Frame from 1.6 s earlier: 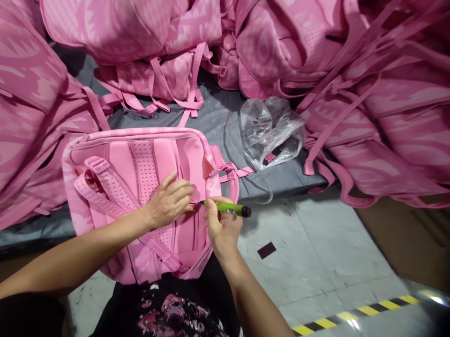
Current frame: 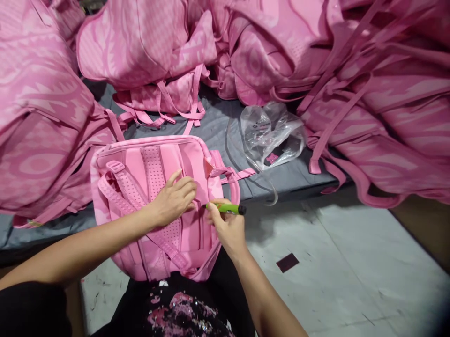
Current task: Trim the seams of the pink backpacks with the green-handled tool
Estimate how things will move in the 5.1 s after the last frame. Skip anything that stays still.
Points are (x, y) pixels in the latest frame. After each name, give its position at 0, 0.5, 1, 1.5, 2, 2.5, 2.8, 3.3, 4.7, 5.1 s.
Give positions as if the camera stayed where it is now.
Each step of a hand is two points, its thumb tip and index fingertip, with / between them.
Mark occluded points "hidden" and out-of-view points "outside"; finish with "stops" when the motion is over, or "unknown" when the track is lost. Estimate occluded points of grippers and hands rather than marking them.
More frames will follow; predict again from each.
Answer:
pink patterned backpack: (158, 208) (160, 221) (195, 291) (186, 249) (194, 241) (194, 231) (198, 229) (196, 229) (189, 225) (187, 225)
green-handled trimming tool: (227, 208) (228, 215) (304, 294) (206, 223) (211, 236) (222, 215) (208, 177) (205, 182) (204, 206) (202, 205)
left hand: (196, 202)/(193, 197) (190, 197)/(188, 200) (198, 238)/(194, 232) (187, 189)/(196, 159) (194, 197)/(217, 163) (196, 193)/(213, 159) (192, 188)/(204, 151) (182, 195)/(196, 159) (179, 182)/(195, 160) (181, 181)/(194, 162)
right hand: (209, 203)/(209, 203) (211, 210)/(210, 211) (239, 259)/(238, 227) (194, 214)/(190, 200) (200, 224)/(196, 214) (211, 206)/(211, 194) (202, 189)/(204, 166) (202, 193)/(199, 170) (193, 203)/(191, 202) (190, 202)/(187, 197)

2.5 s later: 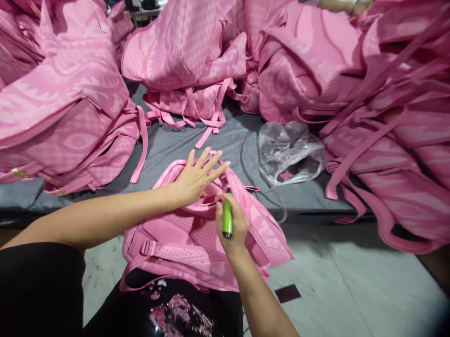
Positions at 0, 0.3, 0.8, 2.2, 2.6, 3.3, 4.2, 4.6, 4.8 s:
pink patterned backpack: (198, 227) (201, 227) (199, 226) (195, 220) (192, 219) (196, 220) (198, 221) (201, 227) (205, 227)
green-handled trimming tool: (228, 215) (219, 180) (215, 185) (212, 204) (210, 203) (208, 204) (210, 203) (195, 204) (195, 202)
left hand: (205, 193)/(227, 163) (202, 188)/(220, 155) (192, 193)/(211, 161) (192, 179)/(210, 161) (194, 178)/(208, 163) (193, 181)/(207, 163) (193, 182)/(207, 163) (173, 196)/(195, 158) (174, 196)/(195, 158)
right hand: (218, 206)/(221, 194) (211, 191)/(217, 169) (210, 194)/(212, 172) (202, 200)/(200, 199) (200, 199)/(197, 194) (201, 197)/(197, 194) (201, 196)/(199, 194) (189, 198)/(187, 194) (186, 196)/(184, 193)

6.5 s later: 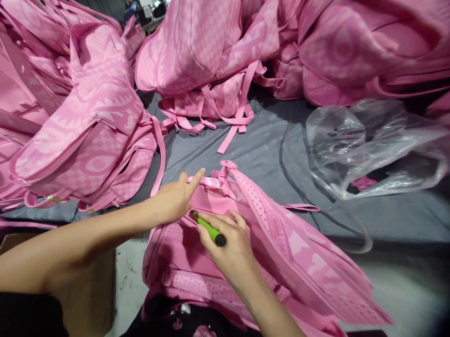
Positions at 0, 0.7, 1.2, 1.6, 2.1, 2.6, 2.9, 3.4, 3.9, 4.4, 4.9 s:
pink patterned backpack: (239, 257) (239, 260) (240, 261) (241, 262) (238, 260) (236, 259) (236, 259) (215, 247) (216, 239) (221, 240) (224, 263)
green-handled trimming tool: (209, 228) (209, 224) (210, 224) (211, 228) (218, 228) (214, 224) (214, 224) (204, 220) (443, 203) (356, 184) (349, 256)
left hand: (187, 202)/(202, 171) (188, 202)/(203, 172) (187, 202)/(203, 172) (188, 202)/(203, 172) (187, 206)/(205, 171) (186, 205)/(204, 174) (185, 204)/(203, 174) (185, 200)/(199, 173) (184, 200)/(199, 172) (184, 200)/(198, 172) (234, 232)/(245, 214)
right hand: (199, 225)/(195, 216) (201, 225)/(193, 216) (204, 226)/(195, 216) (205, 224)/(195, 215) (208, 226)/(201, 215) (204, 224)/(195, 213) (205, 222)/(196, 212) (197, 226)/(188, 212) (427, 194)/(399, 186) (348, 186)/(352, 186) (289, 239)/(277, 232)

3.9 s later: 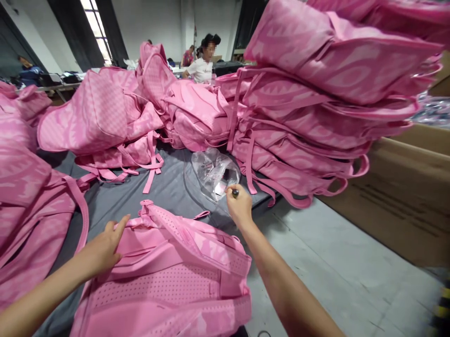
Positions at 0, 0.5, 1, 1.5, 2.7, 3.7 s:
pink patterned backpack: (163, 279) (167, 277) (169, 297) (169, 297) (165, 295) (152, 273)
green-handled trimming tool: (234, 193) (219, 192) (193, 233) (173, 277) (130, 258) (187, 234)
black and pink tag: hidden hidden (172, 246) (143, 294) hidden hidden
left hand: (115, 252)/(127, 218) (115, 253)/(127, 218) (151, 254)/(157, 237) (125, 291)/(133, 283) (117, 282)/(101, 263) (50, 334)/(70, 322)
right hand: (229, 191)/(224, 189) (216, 194)/(218, 194) (172, 239)/(172, 239) (141, 279)/(156, 273) (132, 259)/(128, 263) (183, 239)/(168, 235)

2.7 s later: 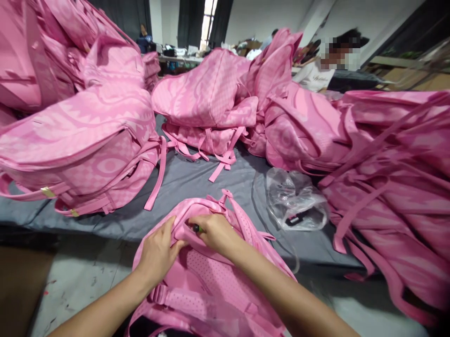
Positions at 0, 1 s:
pink patterned backpack: (207, 276) (200, 250)
green-handled trimming tool: (196, 228) (259, 244)
left hand: (179, 239)/(175, 218) (134, 241)/(140, 241)
right hand: (198, 230)/(193, 231) (251, 245)/(236, 232)

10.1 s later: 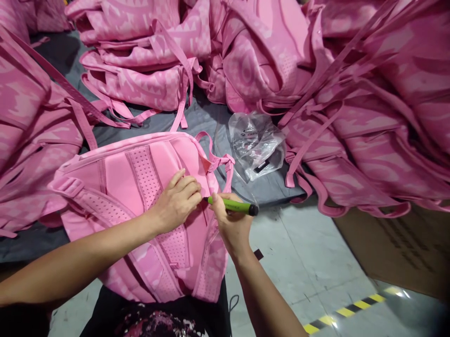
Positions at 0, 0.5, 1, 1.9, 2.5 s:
green-handled trimming tool: (232, 205) (233, 203) (235, 201) outside (194, 235)
pink patterned backpack: (141, 217) (141, 215) (139, 215) outside (174, 271)
left hand: (198, 199)/(198, 200) (198, 199)/(198, 198) (196, 200)/(197, 197) (186, 280)/(198, 272) (163, 201)/(174, 177)

